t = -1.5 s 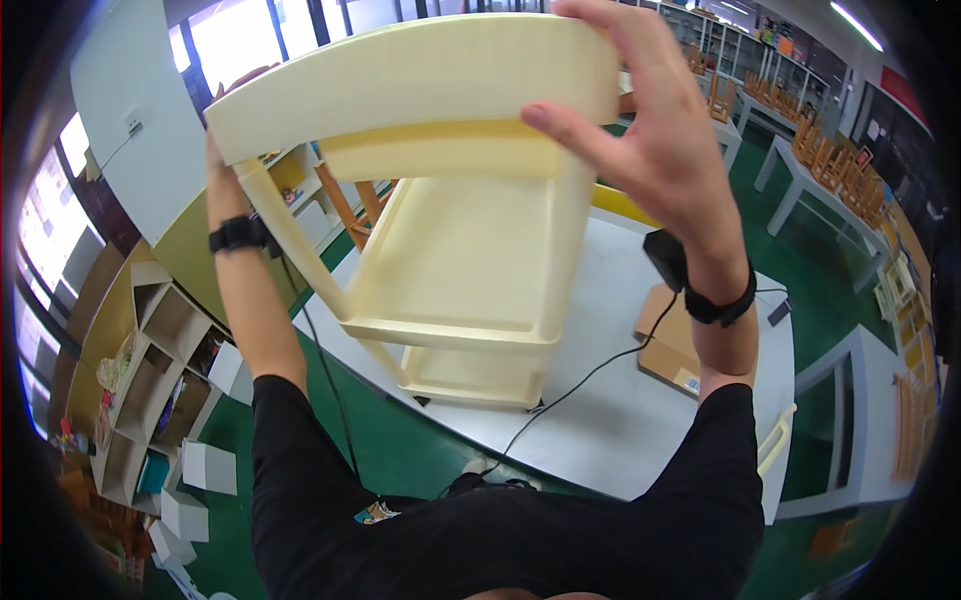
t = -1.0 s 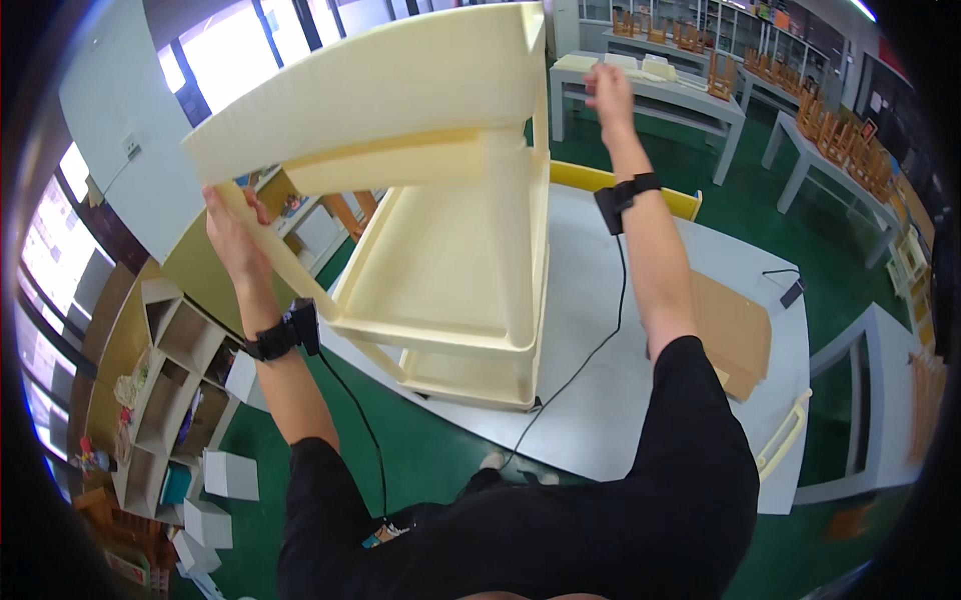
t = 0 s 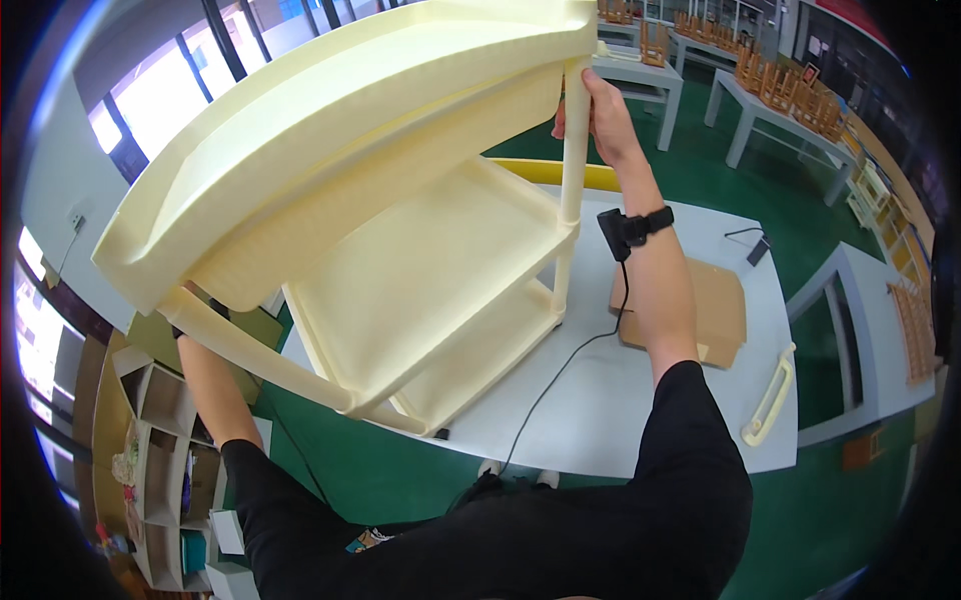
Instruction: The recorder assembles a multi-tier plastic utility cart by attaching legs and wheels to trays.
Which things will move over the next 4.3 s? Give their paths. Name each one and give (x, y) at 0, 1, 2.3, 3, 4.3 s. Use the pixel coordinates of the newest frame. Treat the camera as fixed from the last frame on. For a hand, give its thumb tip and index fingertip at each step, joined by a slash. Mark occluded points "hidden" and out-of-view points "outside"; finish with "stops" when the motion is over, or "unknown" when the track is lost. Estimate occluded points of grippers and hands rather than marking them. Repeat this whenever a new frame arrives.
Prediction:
cream plastic utility cart: (428, 292) (479, 331) (502, 330) (486, 336) (251, 456)
cream plastic top tray: (345, 135) (393, 122) (464, 92) (421, 49) (773, 371)
cream plastic leg tube: hidden hidden (655, 188) (660, 201) (287, 488)
cream plastic leg tube: (575, 142) (567, 236) (437, 329) (446, 330) (157, 369)
cream plastic leg tube: (255, 355) (238, 344) hidden hidden (186, 367)
left hand: (159, 252)/(172, 238) (488, 6)/(446, 36) (204, 125)/(245, 161) (107, 125)/(124, 74) (313, 506)/(265, 461)
right hand: (590, 65)/(561, 92) (631, 129)/(555, 218) (686, 68)/(636, 77) (718, 0)/outside (707, 506)/(709, 460)

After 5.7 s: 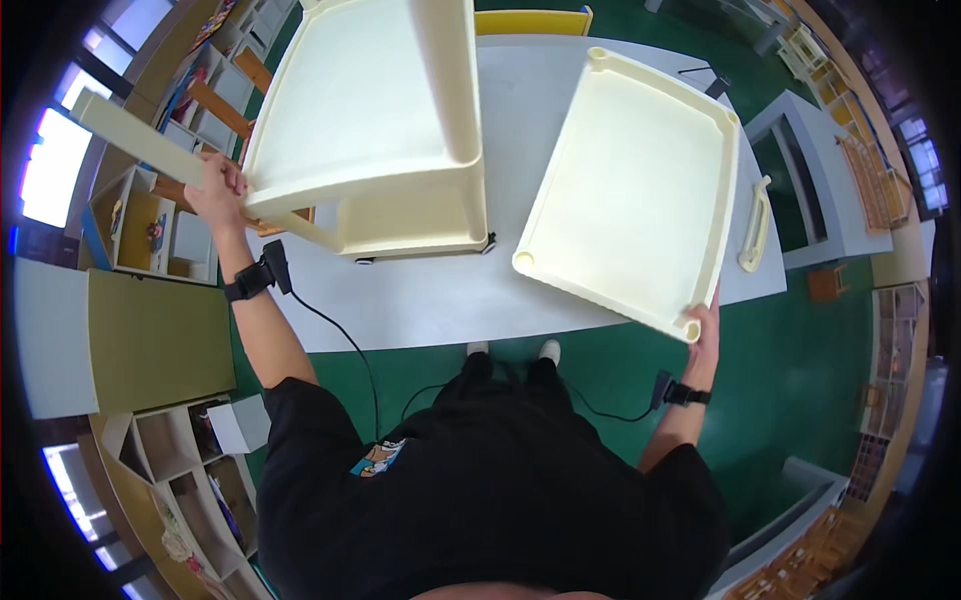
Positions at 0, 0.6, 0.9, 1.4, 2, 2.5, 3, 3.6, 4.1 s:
cream plastic utility cart: (375, 150) (371, 129) (365, 124) (363, 119) (348, 127) (365, 120) (354, 134) (354, 139) (355, 141)
cream plastic top tray: (634, 192) (557, 158) (543, 151) (542, 149) (542, 149) (537, 147) (567, 131) (571, 144) (571, 144)
cream plastic leg tube: (447, 67) (329, 50) (263, 109) (233, 143) (224, 184) (239, 125) (460, 13) (470, 34) (427, 65)
cream plastic leg tube: (150, 145) (134, 180) (126, 201) (118, 206) (102, 225) (110, 205) (154, 162) stops
flat brown cardboard box: (661, 139) (661, 139) (661, 139) (664, 136) (664, 102) stops
left hand: (216, 149)/(219, 157) (204, 170)/(205, 181) (190, 186)/(189, 200) (179, 196)/(182, 206) (167, 220)/(171, 236) (176, 204)/(180, 202) (210, 233)/(196, 225) (414, 174)/(416, 138) (402, 171)/(404, 136)
right hand: (692, 313)/(704, 272) (632, 217)/(633, 175) (617, 205)/(616, 171) (665, 164)/(642, 168) (660, 134)/(650, 143) (614, 186)/(618, 180) (632, 160)/(637, 147) (418, 79)/(426, 85) (397, 103)/(412, 106)

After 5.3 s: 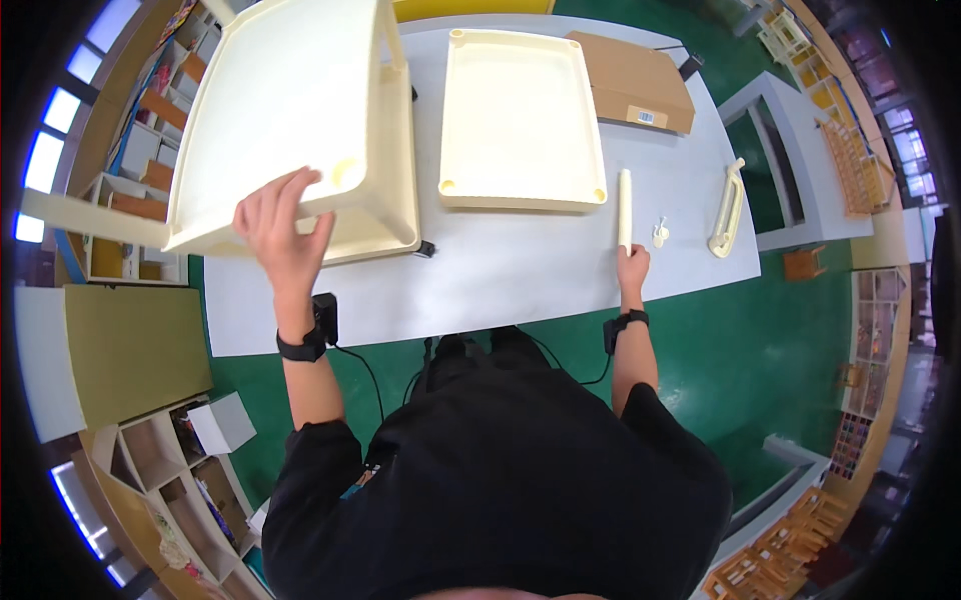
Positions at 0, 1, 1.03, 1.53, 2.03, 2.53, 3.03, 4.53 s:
cream plastic utility cart: (300, 135) (245, 183) (245, 183) (246, 177) (246, 168) (250, 197) (273, 195) (272, 172)
cream plastic leg tube: (625, 213) (542, 254) stops
cream plastic leg tube: (93, 219) (93, 219) (93, 219) (102, 202) (97, 189) (56, 303) (655, 261) (564, 249)
cream plastic leg tube: (219, 11) (219, 11) (219, 11) (219, 11) (219, 11) (197, 10) (172, 11) (168, 22)
left hand: (316, 207)/(314, 171) (215, 278)/(183, 272) (218, 271)/(180, 265) (252, 214)/(225, 191) (250, 220)/(230, 199) (198, 243)/(203, 211) (181, 260)/(187, 214) (293, 234)/(290, 249)
right hand: (623, 241)/(629, 241) (300, 290)/(278, 259) (257, 288)/(232, 245) (147, 227)/(164, 202) (144, 219)/(154, 212) unknown

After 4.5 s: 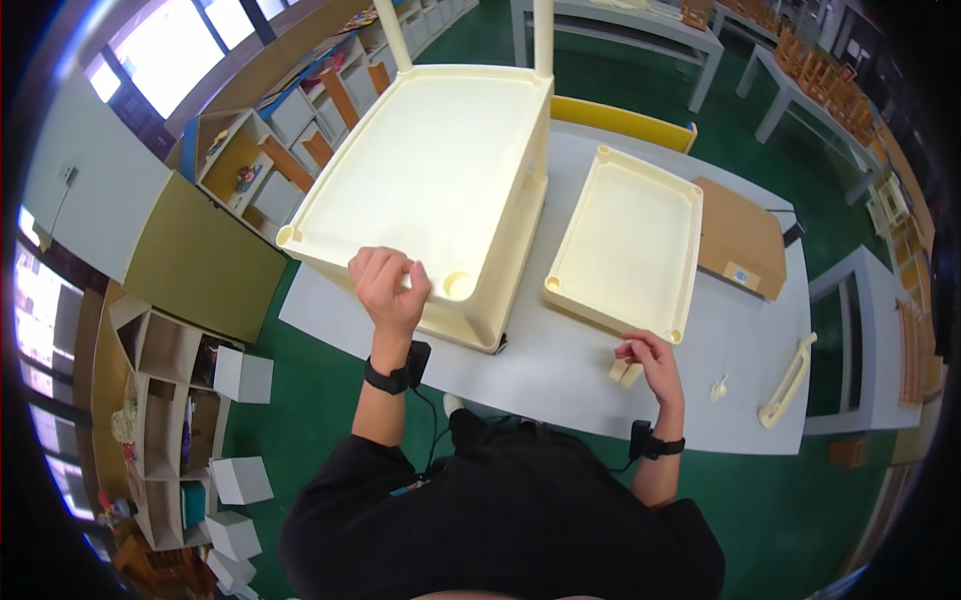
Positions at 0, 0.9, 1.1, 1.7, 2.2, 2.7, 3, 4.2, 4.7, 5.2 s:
cream plastic utility cart: (435, 202) (362, 244) (345, 249) (367, 246) (391, 230) (389, 213) (390, 214) (457, 228) (387, 217) (350, 244)
cream plastic leg tube: (544, 37) (517, 49) (513, 77) (557, 98) (565, 96) (614, 66) (797, 177) (648, 371) stops
cream plastic leg tube: (392, 33) (385, 57) (384, 81) (440, 91) (440, 91) (440, 91) (440, 91) (511, 48) (475, 9) (535, 34)
left hand: (418, 258)/(410, 268) (243, 279)/(244, 276) (387, 296)/(366, 242) (392, 276)/(409, 228) (415, 260)/(432, 213) (420, 260)/(439, 212) (418, 270)/(431, 222) (408, 259)/(420, 203) (409, 285)/(425, 233) (375, 316)/(360, 274)
right hand: (637, 336)/(625, 333) (485, 104)/(495, 107) (470, 148)/(482, 153) (505, 178)/(524, 185) (518, 134)/(528, 145) (551, 119)/(563, 131) (775, 203)/(754, 169) (664, 364)/(673, 363) (599, 174)/(594, 168) (502, 80)/(513, 94)

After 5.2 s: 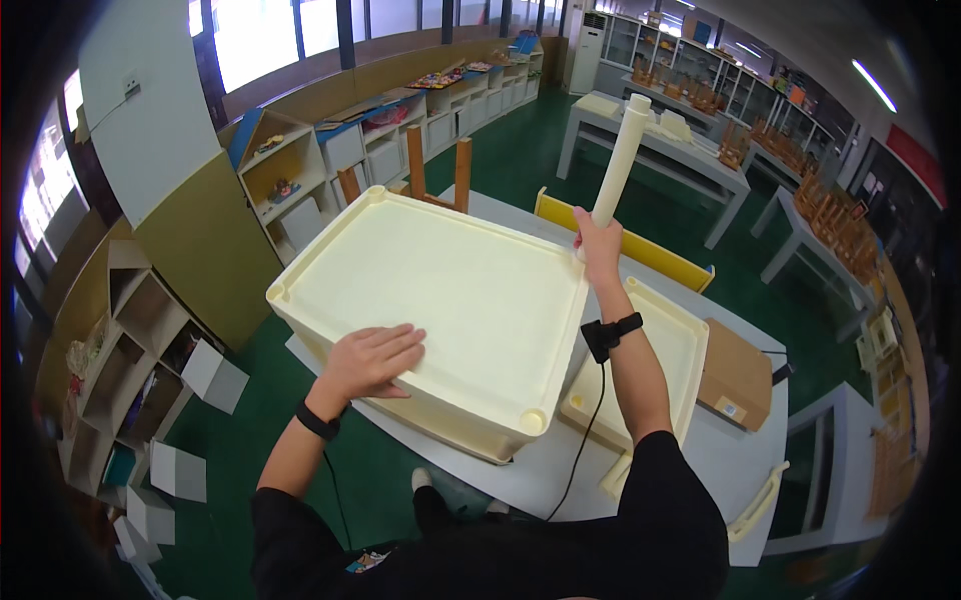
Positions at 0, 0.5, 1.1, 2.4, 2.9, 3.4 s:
cream plastic utility cart: (435, 315) (433, 335) (459, 339) (467, 335) (474, 343) (502, 338)
cream plastic leg tube: (617, 172) (634, 199) (655, 199) (689, 207) (757, 263) (699, 477)
left hand: (417, 384)/(415, 342) (400, 398)/(381, 364) (414, 409)/(398, 374) (430, 400)/(413, 366) (435, 407)/(417, 370) (435, 381)/(425, 346)
right hand: (577, 205)/(582, 220) (594, 249)/(600, 256) (610, 269)/(614, 271) (613, 241)/(619, 248) (715, 242)/(710, 246) (686, 502)/(671, 503)

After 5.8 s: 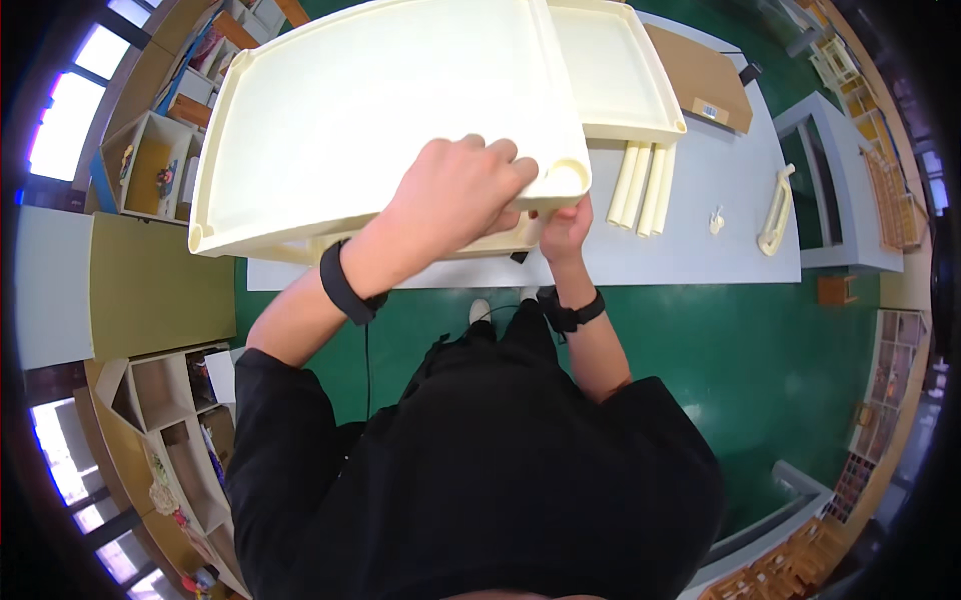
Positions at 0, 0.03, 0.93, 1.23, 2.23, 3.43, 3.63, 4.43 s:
cream plastic utility cart: (390, 142) (391, 142) (377, 140) (368, 135) (374, 131) (361, 109) (363, 103) (405, 83)
left hand: (501, 210)/(507, 174) (502, 204)/(507, 170) (225, 234)/(246, 208) (258, 242)/(288, 204) (337, 296)/(373, 260) (478, 193)/(489, 173) (484, 189)/(499, 188) (283, 166)/(329, 155)
right hand: (572, 212)/(545, 170) (574, 209)/(546, 168) (635, 131)/(589, 128) (645, 182)/(637, 168) (415, 231)/(367, 241) (497, 108)/(463, 146) (496, 92)/(481, 137) (601, 122)/(566, 123)

